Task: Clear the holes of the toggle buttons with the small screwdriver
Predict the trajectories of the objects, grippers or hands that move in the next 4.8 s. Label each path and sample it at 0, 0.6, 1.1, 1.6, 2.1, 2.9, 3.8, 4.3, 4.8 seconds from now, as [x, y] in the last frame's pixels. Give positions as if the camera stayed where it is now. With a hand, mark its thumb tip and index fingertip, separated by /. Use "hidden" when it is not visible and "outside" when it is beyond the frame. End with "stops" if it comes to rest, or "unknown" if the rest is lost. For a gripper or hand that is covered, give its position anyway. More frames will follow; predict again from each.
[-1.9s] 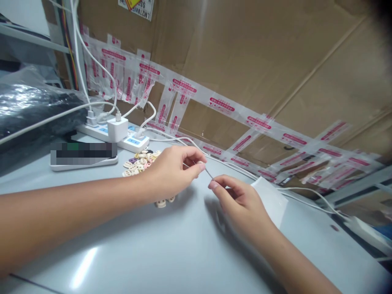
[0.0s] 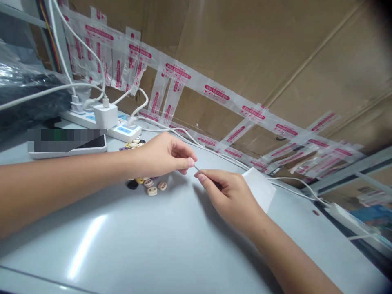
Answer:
small screwdriver with red and blue handle: [200, 171] [197, 174] [206, 175] [211, 181] [207, 169] [204, 174] [201, 174] [203, 172] [199, 175]
left hand: [195, 166]/[196, 165] [192, 167]/[193, 173] [187, 174]/[191, 177] [191, 173]/[195, 171] [193, 166]/[195, 165] [198, 164]/[199, 163] [197, 166]/[198, 167] [193, 164]/[192, 164] [190, 170]/[190, 175]
right hand: [201, 178]/[205, 195] [203, 184]/[206, 197] [211, 182]/[216, 196] [215, 183]/[215, 192] [212, 176]/[210, 186] [206, 175]/[202, 188] [207, 179]/[200, 190] [209, 179]/[202, 189] [206, 182]/[202, 195]

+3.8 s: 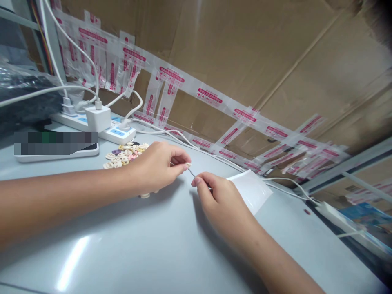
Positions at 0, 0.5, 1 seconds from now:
left hand: [189, 168]/[191, 169] [185, 166]/[185, 166] [182, 172]/[183, 177]

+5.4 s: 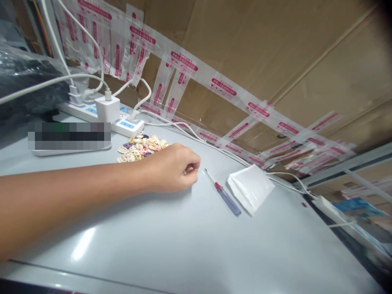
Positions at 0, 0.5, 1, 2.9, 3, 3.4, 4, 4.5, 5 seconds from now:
small screwdriver with red and blue handle: [221, 191] [221, 191] [221, 191] hidden hidden [235, 178] [227, 181] stops
cream toggle button: [194, 170] [194, 166] [198, 161] [206, 176] [205, 173] stops
left hand: [190, 174]/[188, 179] [190, 171]/[188, 177] [195, 166]/[194, 171] [205, 180]/[201, 184] [205, 178]/[201, 182] [205, 177]/[201, 180] [203, 175]/[198, 180] stops

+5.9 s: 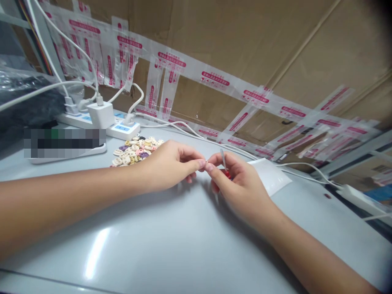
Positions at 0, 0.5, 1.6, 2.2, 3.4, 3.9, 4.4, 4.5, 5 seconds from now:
small screwdriver with red and blue handle: [226, 172] [232, 171] [238, 172] [238, 170] [245, 175] [246, 175] [245, 167] [250, 165] [258, 161]
white plastic pouch: [271, 176] [271, 176] [271, 176] [271, 176] [271, 176] [238, 171] [246, 181] [250, 181] [267, 175]
left hand: [208, 165]/[208, 172] [204, 164]/[203, 157] [211, 171]/[215, 167] [203, 166]/[211, 168] [191, 167]/[197, 173] [190, 168]/[195, 174] [195, 156]/[199, 158] [201, 152]/[204, 152] [206, 146]/[206, 147]
right hand: [205, 163]/[208, 169] [206, 165]/[205, 167] [208, 163]/[215, 166] [207, 163]/[213, 162] [251, 180]/[247, 183] [252, 183]/[248, 184] [245, 178]/[242, 175] [246, 178]/[245, 173] [255, 169]/[249, 170]

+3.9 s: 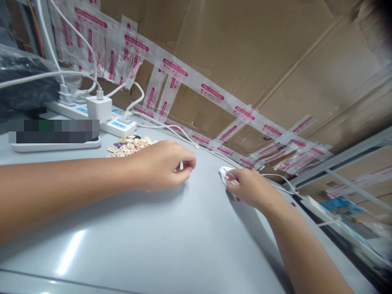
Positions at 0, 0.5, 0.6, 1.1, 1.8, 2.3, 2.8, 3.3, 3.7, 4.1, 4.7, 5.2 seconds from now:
small screwdriver with red and blue handle: [232, 181] [232, 174] [235, 173] [243, 170] [256, 159] [248, 167] [324, 155] [323, 156] [280, 155] [252, 159] [228, 180] [228, 180]
white plastic pouch: [227, 176] [232, 185] [234, 185] [243, 179] [255, 181] [244, 183] [287, 145] [273, 164] [270, 200] [241, 191] [237, 192] [237, 194]
left hand: [185, 170]/[188, 176] [189, 160]/[192, 162] [194, 156]/[197, 156] [198, 151]/[198, 152] [235, 165]/[240, 169] [217, 172]/[226, 169] [278, 114]/[291, 113] [255, 152]/[250, 151] [242, 178]/[233, 179] [185, 133]/[195, 134] [194, 190]/[202, 200] [219, 231]/[219, 214]
right hand: [236, 189]/[232, 189] [230, 184]/[228, 180] [231, 184]/[231, 179] [239, 176]/[234, 177] [242, 168]/[238, 168] [235, 173]/[233, 170] [302, 139]/[299, 151] [307, 142]/[303, 154] [264, 148]/[262, 159] [239, 159]/[245, 168] [221, 187]/[218, 190] [224, 189]/[218, 190]

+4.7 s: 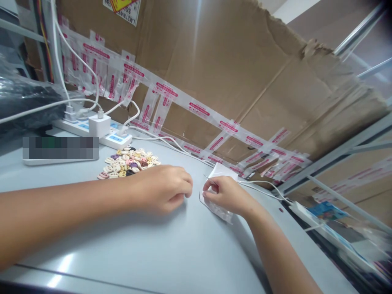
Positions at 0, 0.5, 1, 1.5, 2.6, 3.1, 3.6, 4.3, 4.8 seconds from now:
small screwdriver with red and blue handle: [214, 187] [214, 187] [212, 186] [210, 186] [224, 190] [230, 184] [227, 183] [241, 178] [243, 175]
white plastic pouch: [220, 198] [222, 200] [222, 200] [222, 200] [225, 196] [224, 200] [218, 190] [221, 184] [219, 180]
left hand: [180, 196]/[187, 205] [200, 232]/[203, 218] [200, 235]/[201, 218] [199, 235]/[200, 216] [207, 202]/[207, 204] [211, 196]/[212, 193] [213, 184]/[208, 191] [215, 185]/[211, 187] [211, 188]/[210, 185]
right hand: [208, 194]/[206, 197] [211, 195]/[205, 197] [209, 193]/[210, 197] [209, 193]/[209, 195] [223, 205]/[222, 203] [225, 196]/[221, 192] [218, 196]/[221, 190] [224, 182]/[225, 184] [224, 176]/[226, 178]

